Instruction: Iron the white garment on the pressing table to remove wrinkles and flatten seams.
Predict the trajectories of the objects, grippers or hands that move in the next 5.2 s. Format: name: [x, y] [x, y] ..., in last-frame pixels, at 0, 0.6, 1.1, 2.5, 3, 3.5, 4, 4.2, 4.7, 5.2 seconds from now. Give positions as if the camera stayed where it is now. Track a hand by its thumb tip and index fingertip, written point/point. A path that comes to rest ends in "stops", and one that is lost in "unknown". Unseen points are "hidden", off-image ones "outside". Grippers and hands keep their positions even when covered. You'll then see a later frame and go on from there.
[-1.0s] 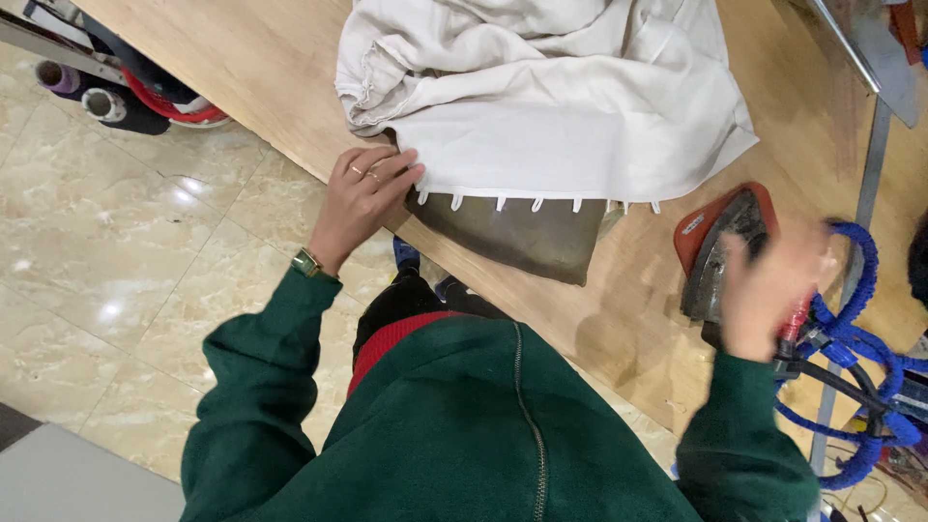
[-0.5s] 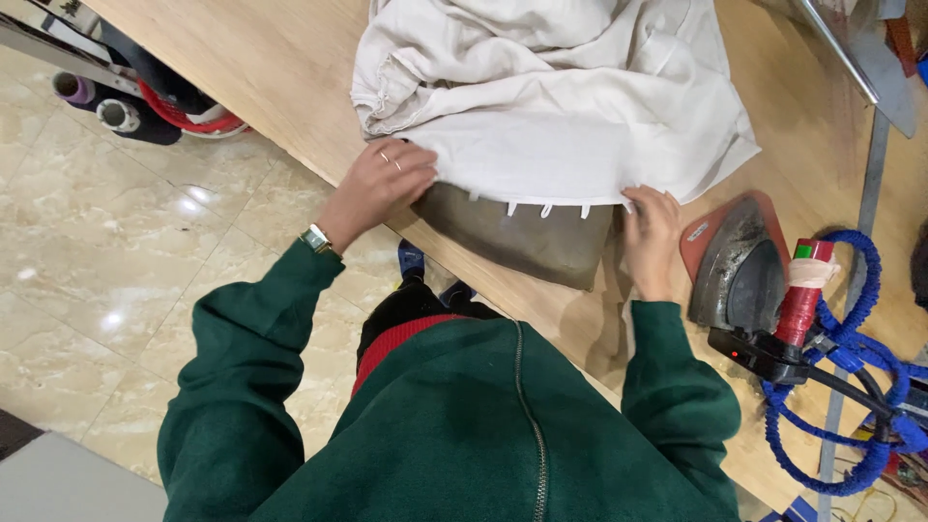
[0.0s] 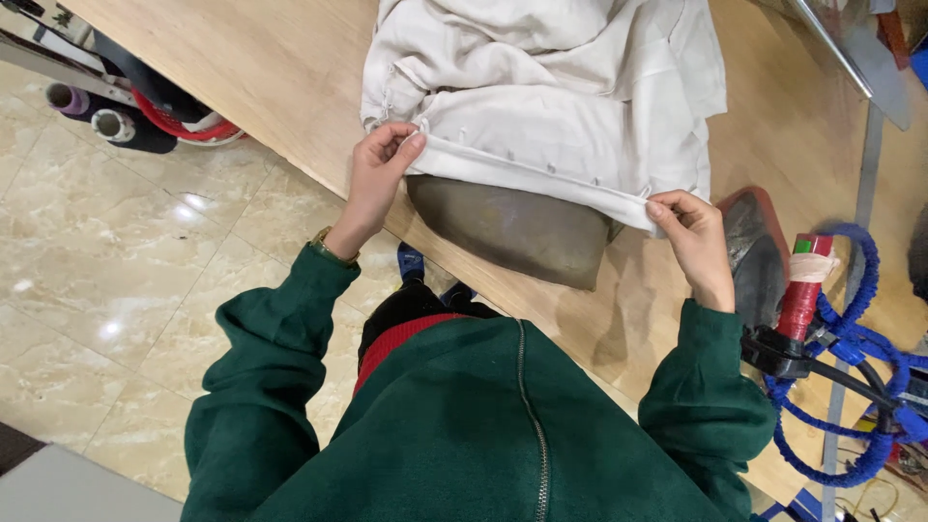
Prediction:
white garment with button loops: [544, 99] [543, 98] [542, 98] [538, 89] [534, 86] [534, 88] [529, 84] [525, 83] [515, 82] [504, 80]
left hand: [423, 135]/[423, 130] [424, 125]/[426, 124] [426, 138]/[432, 143] [394, 130]/[408, 132] [411, 144]/[423, 149] [412, 142]/[436, 149] [420, 156]/[412, 163] [417, 159]/[407, 161] [412, 164]/[396, 165] [408, 167]/[387, 160]
right hand: [646, 203]/[644, 201] [642, 197]/[641, 199] [570, 180]/[573, 167] [506, 184]/[509, 172] [474, 182]/[488, 172] [483, 174]/[486, 177] [496, 159]/[488, 162] [484, 164]/[474, 149] [453, 182]/[463, 183] [453, 178]/[460, 180]

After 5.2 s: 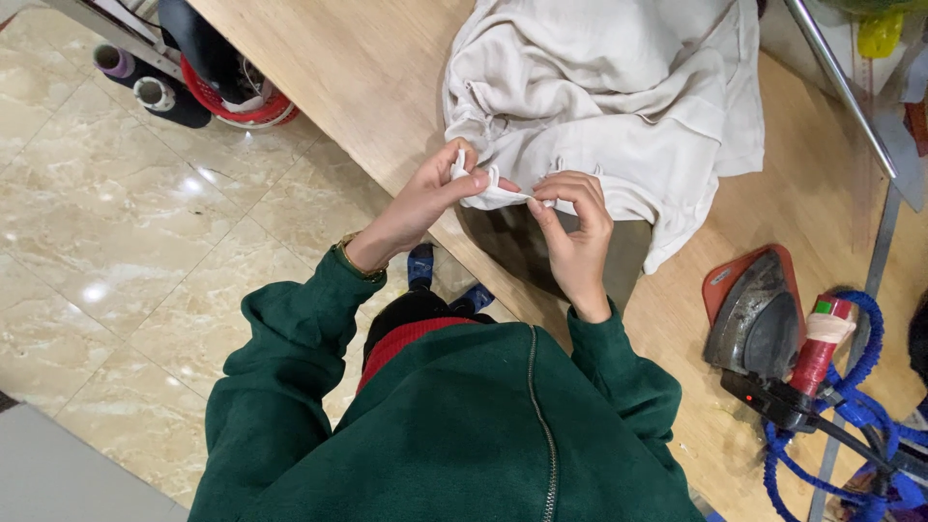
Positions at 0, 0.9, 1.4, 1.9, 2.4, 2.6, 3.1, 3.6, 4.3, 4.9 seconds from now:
white garment with button loops: [602, 113] [573, 99] [580, 98] [583, 95] [585, 94] [588, 96] stops
left hand: [497, 179]/[476, 169] [483, 204]/[483, 167] [500, 204]/[499, 189] [506, 204]/[504, 191] [506, 208]/[503, 198] [505, 207]/[501, 199] [505, 212]/[502, 203] [509, 213]/[504, 205] [515, 219]/[514, 199] [502, 211]/[507, 196]
right hand: [529, 195]/[536, 198] [501, 189]/[518, 168] [524, 194]/[552, 174] [518, 192]/[517, 185] [513, 193]/[517, 193] [509, 195]/[515, 195] [516, 196]/[515, 196] [513, 201]/[515, 195] [534, 189]/[530, 192] [524, 189]/[522, 183]

